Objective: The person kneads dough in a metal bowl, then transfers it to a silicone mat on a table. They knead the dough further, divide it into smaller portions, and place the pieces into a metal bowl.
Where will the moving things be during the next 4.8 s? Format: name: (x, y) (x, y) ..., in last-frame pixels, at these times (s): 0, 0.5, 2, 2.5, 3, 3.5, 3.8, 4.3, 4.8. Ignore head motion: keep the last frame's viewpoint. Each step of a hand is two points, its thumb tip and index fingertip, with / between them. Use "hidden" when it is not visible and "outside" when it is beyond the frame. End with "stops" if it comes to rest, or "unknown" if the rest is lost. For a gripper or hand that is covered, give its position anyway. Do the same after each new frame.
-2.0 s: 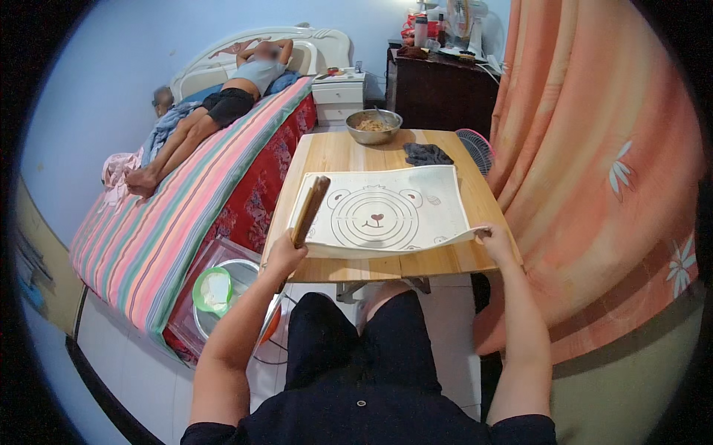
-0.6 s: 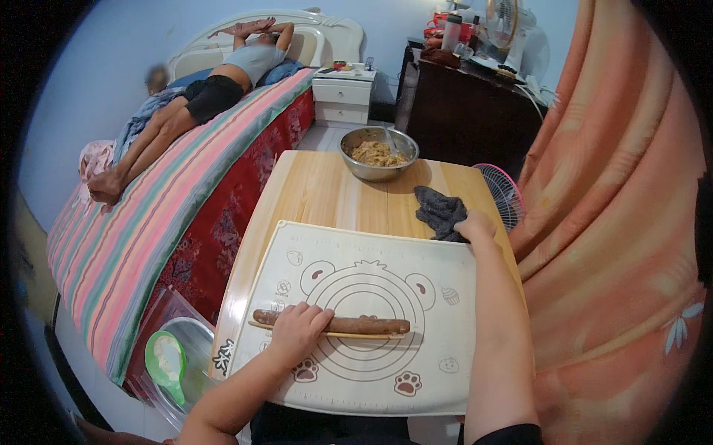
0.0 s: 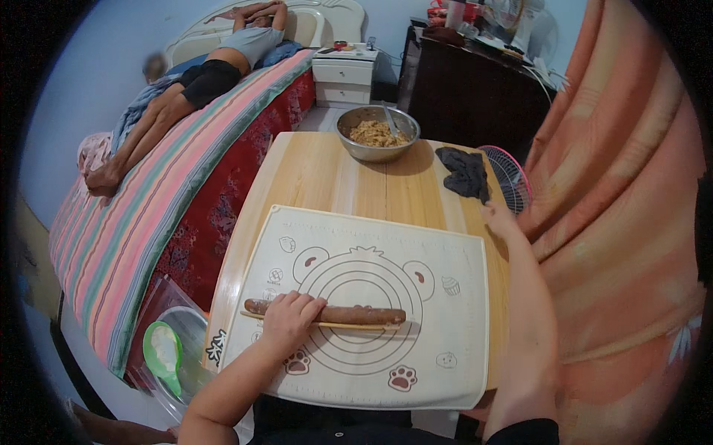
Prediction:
wooden rolling pin: (325, 314) (315, 325) (307, 349) (307, 349) (307, 349) (307, 349) (332, 244) (330, 319) (327, 332)
pair of wooden chopsticks: (331, 325) (324, 321) (341, 316) (333, 317) (389, 350) (463, 306) (435, 302) (440, 296) (444, 287)
left hand: (315, 316)/(322, 303) (313, 315)/(321, 301) (295, 326)/(296, 318) (290, 331)/(283, 328) (340, 379)/(352, 377) (327, 319)/(326, 296) (320, 238)/(319, 207) (312, 296)/(313, 276) (314, 306)/(312, 285)
right hand: (478, 214)/(485, 204) (477, 232)/(483, 229) (406, 375)/(421, 347) (399, 380)/(414, 352) (380, 354)/(365, 343) (442, 331)/(432, 327) (448, 338)/(450, 328) (446, 335)/(451, 325) (455, 327)/(460, 310)

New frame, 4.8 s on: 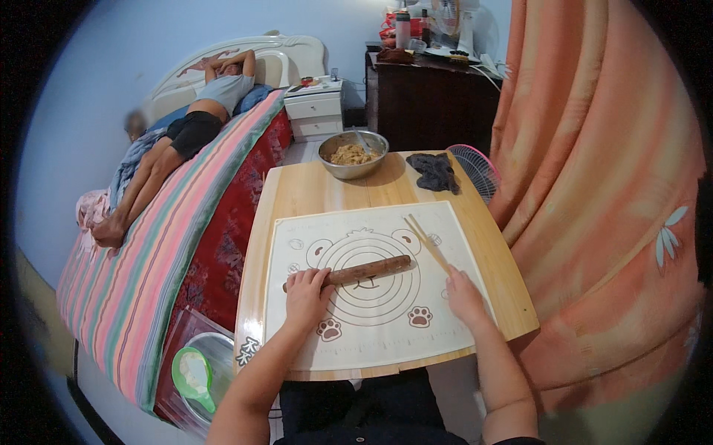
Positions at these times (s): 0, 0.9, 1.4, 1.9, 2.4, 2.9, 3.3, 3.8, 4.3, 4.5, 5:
wooden rolling pin: (349, 274) (349, 289) (349, 297) (363, 300) (361, 291) (359, 298) (380, 286) stops
pair of wooden chopsticks: (431, 247) (422, 197) (415, 192) stops
green plastic flour scoop: (193, 374) (193, 374) (193, 374) (193, 374) (196, 367) (239, 333) (349, 311) (363, 326) (368, 316) (367, 313) (441, 282)
white plastic dough scraper: (197, 370) (197, 370) (197, 370) (197, 370) (202, 359) (255, 330) (365, 310) (385, 318) (337, 289) (326, 291) (282, 290)
right hand: (451, 280)/(451, 267) (442, 207)/(436, 195) (402, 303)/(400, 275) (411, 301)/(405, 278) (415, 296)/(409, 275) (400, 305)/(399, 278) (367, 338)/(361, 324) (389, 332)/(385, 313) (384, 342)/(388, 324) (392, 332)/(392, 314) (471, 304)/(462, 287)

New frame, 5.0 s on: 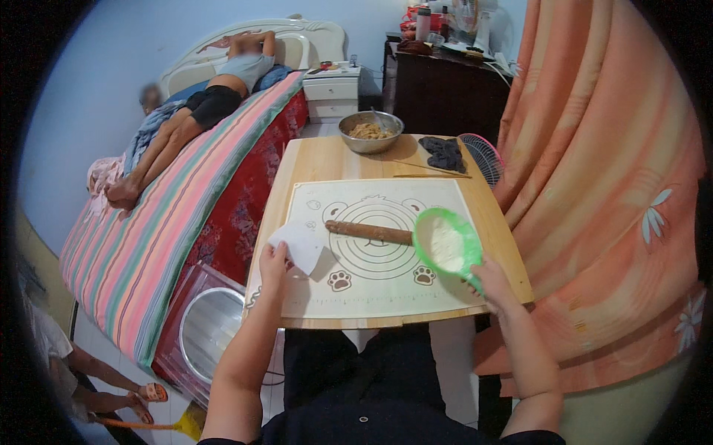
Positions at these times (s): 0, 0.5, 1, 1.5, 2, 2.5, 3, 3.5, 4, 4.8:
wooden rolling pin: (382, 234) (382, 234) (382, 234) (378, 232) (406, 215) (402, 221) (410, 222) (410, 222) (412, 218) (415, 229)
green plastic flour scoop: (447, 243) (478, 193) (468, 179) stops
white plastic dough scraper: (299, 245) (309, 253) (309, 255) (307, 250) (320, 219) stops
clear plastic tray: (212, 333) (212, 333) (212, 333) (212, 333) (212, 333) (212, 333) (220, 337) (153, 342) (203, 240) (298, 174)
left hand: (284, 242)/(286, 238) (293, 250)/(294, 243) (294, 252)/(295, 246) (292, 243)/(294, 240) (315, 224)/(306, 218) (221, 370)/(204, 355) (212, 394)/(212, 390) (151, 408)/(144, 400) (176, 295)/(185, 291) (248, 205)/(255, 208)
right hand: (473, 268)/(465, 253) (492, 211)/(492, 201) (488, 191)/(489, 192) (415, 251)/(414, 234) (442, 239)/(441, 220) (408, 242)/(410, 218) (334, 297)/(325, 274) (346, 302)/(341, 280) (424, 235)/(429, 214) (438, 243)/(435, 225)

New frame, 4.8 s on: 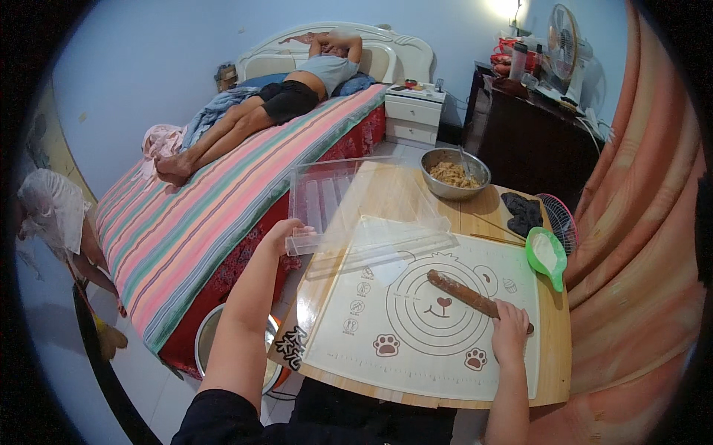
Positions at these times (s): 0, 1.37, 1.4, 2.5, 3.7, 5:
wooden rolling pin: (478, 301) (484, 306) (484, 306) (515, 305) (522, 331) (513, 303)
clear plastic tray: (365, 207) (292, 235) stops
large metal mixing bowl: (232, 350) (247, 344) (246, 345) (314, 269) (448, 249) (390, 221)
lump of pale dough: hidden (258, 362) (258, 362) (314, 279) (429, 250) (382, 235)
left hand: (303, 224)/(310, 229) (243, 382)/(251, 380) (243, 384)/(249, 380) (287, 353)/(292, 332) (401, 314)/(399, 295) (376, 296)/(375, 281)
right hand: (497, 321)/(499, 301) (452, 348)/(459, 322) (446, 352)/(453, 326) (525, 320)/(536, 300) (454, 238)/(455, 229) (520, 328)/(528, 311)

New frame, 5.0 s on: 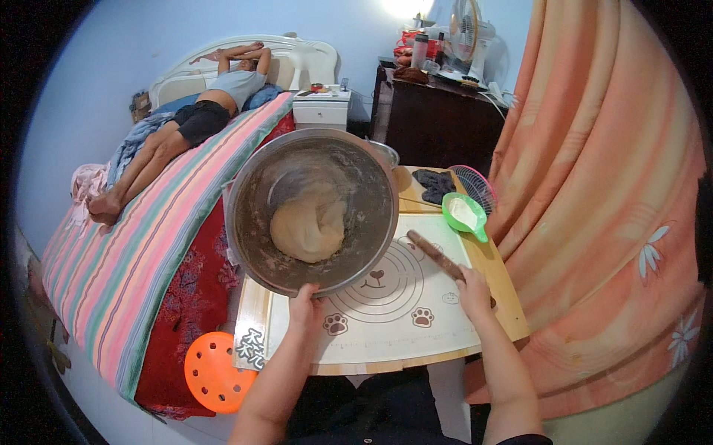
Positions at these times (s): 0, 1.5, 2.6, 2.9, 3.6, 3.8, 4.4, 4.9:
wooden rolling pin: (444, 263) hidden (391, 282) (432, 223) (415, 229) (409, 231) stops
large metal mixing bowl: (312, 212) (364, 222) (310, 215) (304, 214) (335, 219) (335, 220) (320, 220) (316, 220)
lump of pale dough: (308, 227) (336, 243) (303, 237) (301, 238) (328, 244) (327, 248) (314, 247) (310, 247)
left hand: (314, 284)/(311, 271) (345, 289)/(339, 276) (314, 290)/(302, 273) (311, 291)/(297, 274) (329, 295)/(327, 289) (327, 291)/(327, 284) (320, 292)/(315, 280) (316, 290)/(313, 280)
right hand: (459, 284)/(462, 267) (333, 236)/(330, 218) (408, 309)/(410, 302) (433, 244)/(431, 230) (428, 232)/(430, 219) (448, 220)/(447, 208) (462, 228)/(459, 216) (457, 206)/(455, 203)

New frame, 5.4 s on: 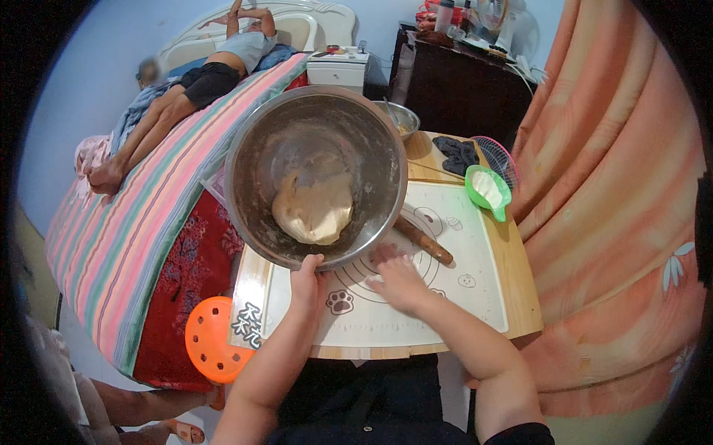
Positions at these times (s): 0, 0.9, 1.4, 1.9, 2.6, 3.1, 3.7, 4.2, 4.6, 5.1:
wooden rolling pin: (413, 234) (428, 195) (420, 227) (420, 227) (420, 227) (420, 227) (420, 227) hidden hidden hidden
large metal mixing bowl: (316, 179) (318, 180) (320, 178) (349, 186) (393, 190) (368, 184) (403, 188) (428, 213) (441, 229) (453, 186)
lump of pale dough: (313, 208) (314, 213) (312, 204) (320, 209) (368, 254) (320, 251) (356, 249) (372, 274) (391, 263) (415, 248)
left hand: (319, 255)/(315, 243) (319, 261)/(316, 247) (321, 257)/(314, 244) (331, 262)/(325, 249) (352, 265)/(327, 231) (325, 257)/(320, 239) (356, 265)/(339, 236) (347, 282)/(332, 223) (361, 271)/(351, 213) (375, 257)/(363, 212)
right hand: (370, 284)/(377, 271) (419, 231)/(429, 209) (414, 268)/(421, 243) (330, 186)/(357, 175) (377, 185)/(366, 179) (326, 263)/(320, 222) (366, 200)/(357, 191) (391, 188)/(379, 190) (470, 174)/(458, 168) (453, 140)/(445, 137)

